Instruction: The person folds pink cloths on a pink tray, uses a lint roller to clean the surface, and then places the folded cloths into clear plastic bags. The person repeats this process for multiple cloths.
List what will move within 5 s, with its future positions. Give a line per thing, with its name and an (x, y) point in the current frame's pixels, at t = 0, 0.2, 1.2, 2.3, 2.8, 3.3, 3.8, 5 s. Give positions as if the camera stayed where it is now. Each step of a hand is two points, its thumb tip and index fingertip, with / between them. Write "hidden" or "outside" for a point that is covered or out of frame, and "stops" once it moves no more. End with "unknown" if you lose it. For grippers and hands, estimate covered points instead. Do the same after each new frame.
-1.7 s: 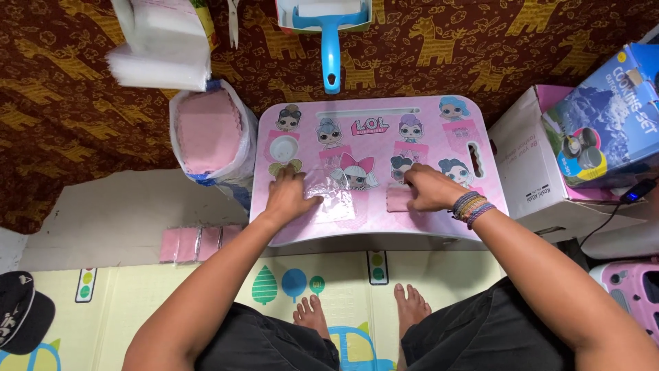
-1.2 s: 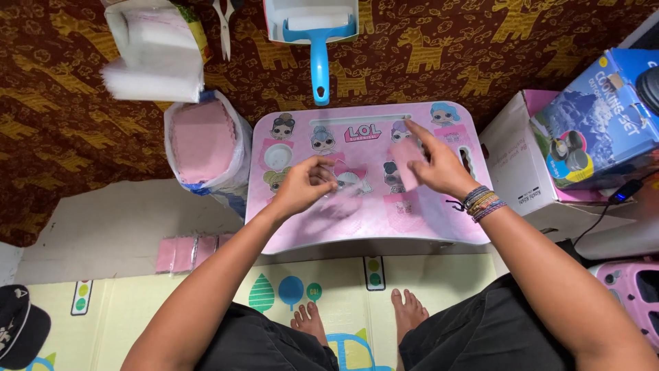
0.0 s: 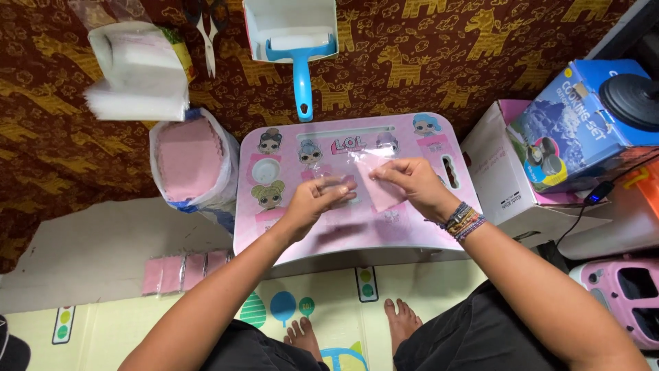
folded pink cloth: (380, 182) (382, 177) (382, 162) (372, 190) (377, 194) (381, 197) (381, 203) (373, 189)
clear plastic bag: (355, 182) (361, 180) (350, 177) (339, 192) (341, 195) (343, 194) (345, 197) (336, 186)
left hand: (349, 189)/(347, 177) (343, 188)/(348, 180) (334, 189)/(337, 178) (332, 183)/(342, 178) (329, 179)/(344, 169) (326, 186)/(351, 168) (329, 188)/(355, 170) (319, 175)/(350, 159)
right hand: (376, 169)/(374, 173) (378, 168)/(374, 166) (386, 172)/(382, 151) (376, 181)/(373, 171) (376, 186)/(376, 177) (374, 183)/(377, 166) (376, 184)/(376, 169) (363, 170)/(361, 157)

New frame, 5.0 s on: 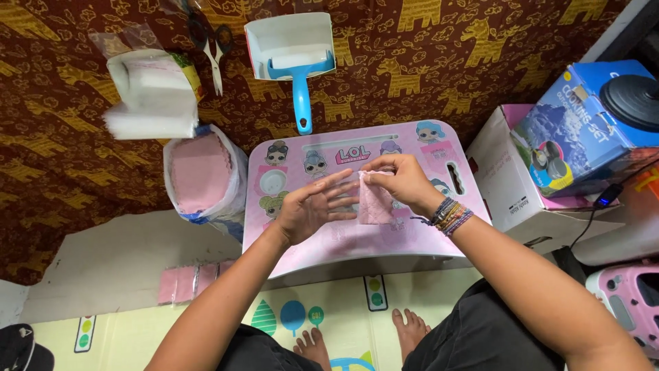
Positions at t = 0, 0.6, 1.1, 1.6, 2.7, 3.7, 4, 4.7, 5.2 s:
folded pink cloth: (375, 198) (377, 194) (378, 198) (376, 192) (364, 184) (360, 178) (357, 179) (351, 183) (347, 183)
clear plastic bag: (339, 196) (341, 192) (343, 194) (344, 191) (344, 183) (347, 179) (349, 180) stops
left hand: (321, 186)/(351, 170) (327, 177)/(354, 164) (329, 177)/(356, 166) (329, 176)/(356, 167) (322, 166)/(352, 157) (325, 168)/(350, 159) (328, 170)/(351, 160) (348, 182)/(358, 169) (350, 185)/(359, 172)
right hand: (364, 180)/(362, 167) (366, 178)/(367, 167) (371, 179)/(367, 171) (369, 177)/(374, 167) (371, 182)/(374, 160) (375, 156)/(375, 163) (366, 180)/(371, 166) (366, 183)/(370, 173) (366, 185)/(368, 172)

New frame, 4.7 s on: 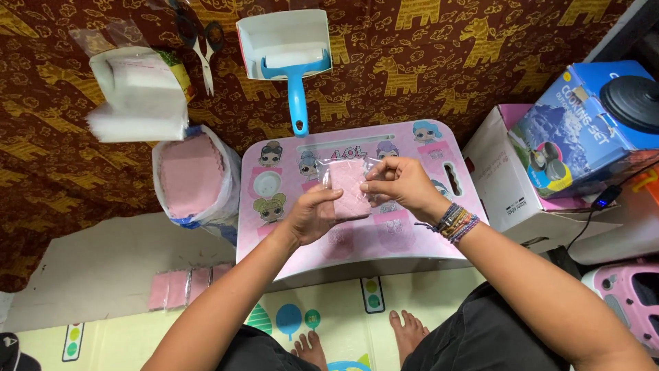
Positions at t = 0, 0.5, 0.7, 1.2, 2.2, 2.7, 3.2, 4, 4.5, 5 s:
folded pink cloth: (349, 189) (346, 189) (344, 190) (343, 185) (340, 169) (350, 195) (349, 199) (347, 194) (347, 193) (350, 199)
clear plastic bag: (348, 187) (351, 187) (351, 187) (355, 183) (353, 154) (350, 189) (349, 192) (347, 181) (347, 187) (350, 193)
left hand: (347, 188)/(357, 175) (349, 191)/(357, 178) (351, 193)/(359, 179) (347, 183)/(350, 184) (319, 165)/(330, 160) (344, 185)/(343, 174) (337, 183)/(341, 178) (349, 199)/(344, 186) (347, 196)/(342, 183) (342, 185)/(345, 179)
right hand: (364, 188)/(368, 178) (364, 190)/(366, 176) (364, 189)/(364, 177) (367, 186)/(362, 169) (360, 177)/(360, 164) (369, 186)/(365, 177) (365, 182)/(361, 175) (367, 192)/(366, 182) (365, 185)/(365, 179) (363, 182)/(360, 173)

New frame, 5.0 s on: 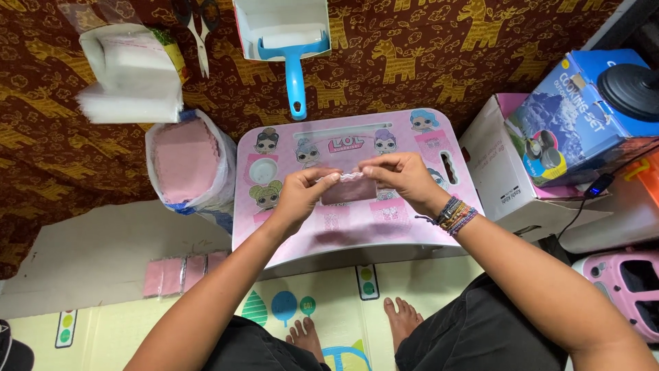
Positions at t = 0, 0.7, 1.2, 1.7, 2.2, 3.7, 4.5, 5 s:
left hand: (340, 174)/(342, 168) (348, 181)/(350, 173) (342, 177)/(343, 169) (336, 175)/(336, 166) (329, 176)/(330, 166) (328, 176)/(327, 175) (329, 186)/(326, 174) (326, 175)/(328, 172)
right hand: (361, 171)/(358, 162) (358, 185)/(351, 171) (364, 177)/(355, 168) (372, 174)/(363, 167) (379, 173)/(367, 162) (377, 179)/(371, 177) (373, 187)/(370, 174) (374, 189)/(368, 176)

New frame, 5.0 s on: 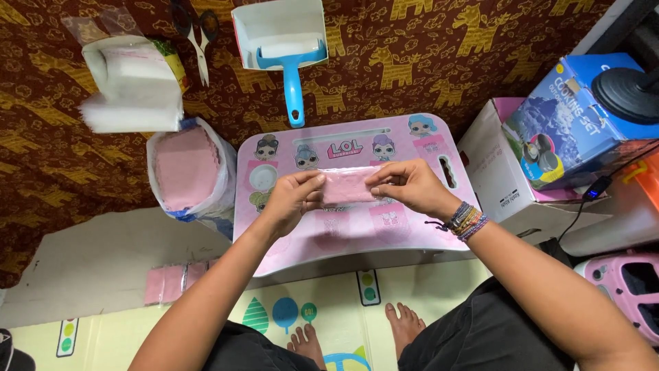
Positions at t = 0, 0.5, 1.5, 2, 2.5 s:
folded pink cloth: (348, 185) (361, 178) (354, 177) (320, 167) (145, 246)
clear plastic bag: (348, 185) (361, 178) (354, 177) (320, 167) (145, 246)
left hand: (325, 179)/(327, 176) (341, 196)/(354, 196) (338, 183)/(337, 169) (300, 177)/(299, 165) (127, 267)/(119, 260)
right hand: (372, 193)/(367, 180) (380, 158)/(374, 177) (370, 177)/(368, 164) (391, 154)/(365, 174) (350, 219)/(344, 202)

